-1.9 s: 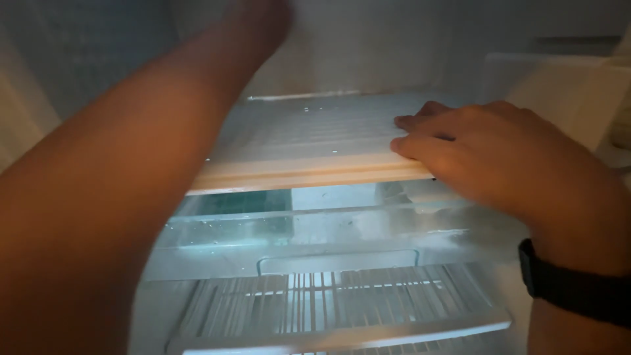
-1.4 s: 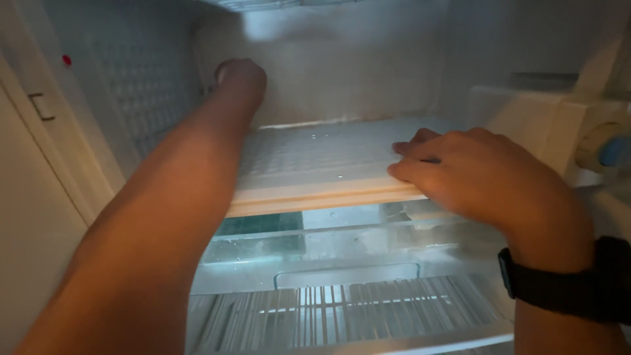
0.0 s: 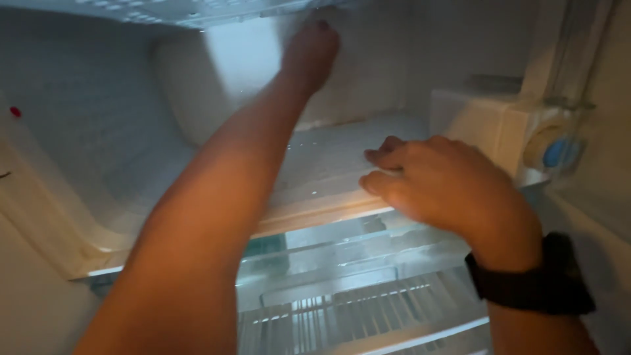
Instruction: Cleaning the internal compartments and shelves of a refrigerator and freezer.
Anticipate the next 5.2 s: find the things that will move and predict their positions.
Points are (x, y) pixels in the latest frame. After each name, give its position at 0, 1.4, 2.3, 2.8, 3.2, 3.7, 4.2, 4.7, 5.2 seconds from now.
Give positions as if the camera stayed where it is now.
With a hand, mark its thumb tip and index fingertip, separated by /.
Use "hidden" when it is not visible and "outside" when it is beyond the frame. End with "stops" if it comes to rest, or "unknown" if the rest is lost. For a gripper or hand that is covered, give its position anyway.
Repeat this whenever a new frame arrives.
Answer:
left hand: (320, 57)/(327, 52) (260, 122)/(254, 116) (269, 124)/(268, 109) (257, 121)/(257, 112) (237, 115)/(241, 111) (231, 130)/(233, 119) (201, 79)/(195, 80) (180, 87)/(174, 84) (167, 175)/(168, 168)
right hand: (386, 192)/(378, 185) (381, 171)/(380, 165) (379, 189)/(359, 184) (372, 181)/(355, 163) (374, 178)/(356, 161) (374, 174)/(362, 155) (377, 170)/(366, 151) (375, 156)/(376, 146) (395, 176)/(388, 161)

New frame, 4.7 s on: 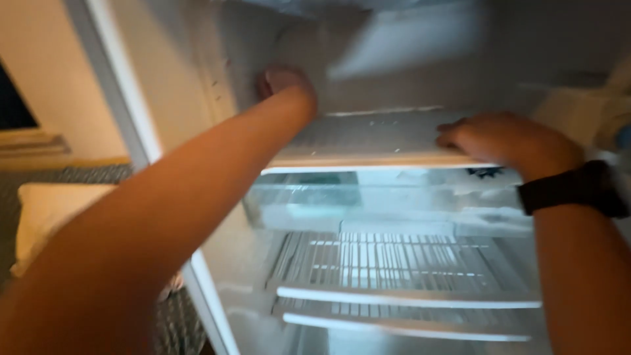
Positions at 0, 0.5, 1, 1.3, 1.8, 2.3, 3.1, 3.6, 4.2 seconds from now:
left hand: (297, 68)/(293, 65) (278, 128)/(278, 125) (249, 142)/(257, 126) (239, 138)/(251, 123) (303, 175)/(308, 169) (339, 179)/(320, 173) (373, 170)/(354, 181) (363, 157)/(346, 173) (530, 168)/(535, 167)
right hand: (446, 140)/(448, 136) (460, 168)/(455, 157) (463, 148)/(466, 141) (462, 147)/(468, 148) (485, 133)/(505, 141) (496, 170)/(497, 173) (505, 233)/(506, 191) (516, 244)/(526, 181) (533, 242)/(526, 196)

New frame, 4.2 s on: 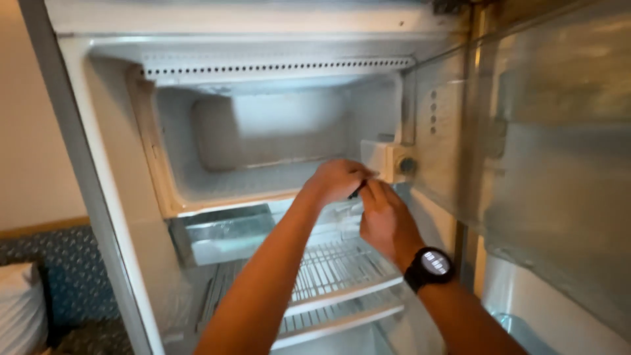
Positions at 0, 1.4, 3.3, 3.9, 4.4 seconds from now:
crumpled white wipe: hidden hidden (423, 160) (552, 308) outside
clear plastic freezer door: (523, 163) (523, 163) (613, 135) (626, 159) outside
left hand: (364, 175)/(369, 175) (383, 127)/(385, 126) (421, 165)/(424, 152) (534, 312)/(593, 310) outside
right hand: (368, 212)/(360, 187) (362, 206)/(352, 182) outside outside (606, 346)/(627, 276)

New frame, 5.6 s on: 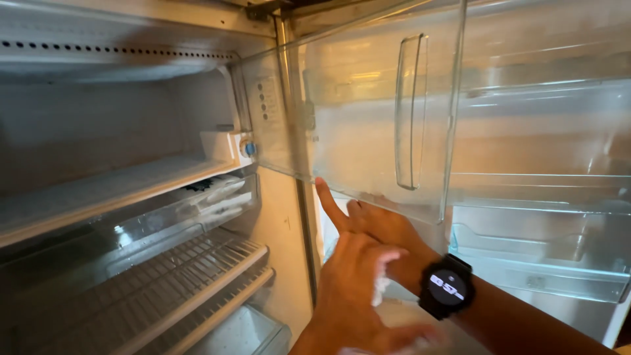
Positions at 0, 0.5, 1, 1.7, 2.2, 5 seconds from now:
crumpled white wipe: (380, 286) (317, 161) (431, 198) (330, 145) (287, 109) (286, 164)
clear plastic freezer door: (345, 118) (357, 112) (358, 112) (347, 110) (350, 113) (353, 113)
left hand: (423, 304)/(394, 249) (333, 157)/(315, 144) (417, 203)/(421, 196) (341, 153)/(335, 140) (281, 107)/(277, 100) (275, 169)/(276, 164)
right hand: (355, 232)/(330, 185) (457, 244)/(466, 233) (465, 197)/(494, 132) (421, 154)/(448, 89) (426, 108)/(427, 91) (415, 97)/(392, 83)

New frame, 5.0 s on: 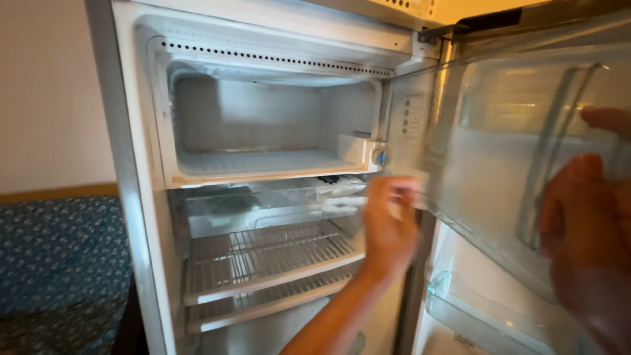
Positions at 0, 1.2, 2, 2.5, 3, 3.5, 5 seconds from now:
crumpled white wipe: (414, 187) (241, 231) (207, 193) (225, 165) (336, 172) (267, 160) (333, 121)
clear plastic freezer door: (503, 158) (298, 137) stops
left hand: (403, 188)/(405, 184) (232, 232)/(234, 226) (201, 212)/(203, 188) (230, 177)/(234, 167) (326, 185)/(327, 179) (283, 188)/(288, 142) (314, 157)/(333, 122)
right hand: (584, 159)/(560, 139) (345, 250)/(338, 205) (337, 226)/(333, 183) (346, 234)/(337, 190) (349, 243)/(332, 197) stops

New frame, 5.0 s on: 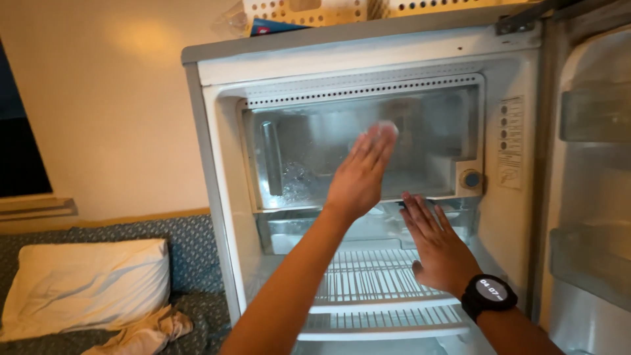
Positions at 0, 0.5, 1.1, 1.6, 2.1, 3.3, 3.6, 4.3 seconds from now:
crumpled white wipe: (387, 130) (374, 102) (345, 123) (335, 170) (404, 174) (343, 140) (306, 148) hidden
left hand: (370, 169)/(386, 132) (383, 142)/(383, 102) (363, 163)/(365, 121) (334, 201)/(344, 165) (384, 210)/(402, 178) (337, 173)/(344, 142) (304, 171)/(309, 147) (387, 124)/(390, 115)
right hand: (419, 264)/(401, 209) (419, 259)/(402, 206) (429, 252)/(407, 209) (425, 250)/(403, 208) (423, 254)/(398, 211) (420, 258)/(396, 214) (417, 258)/(395, 213) (420, 253)/(395, 209)

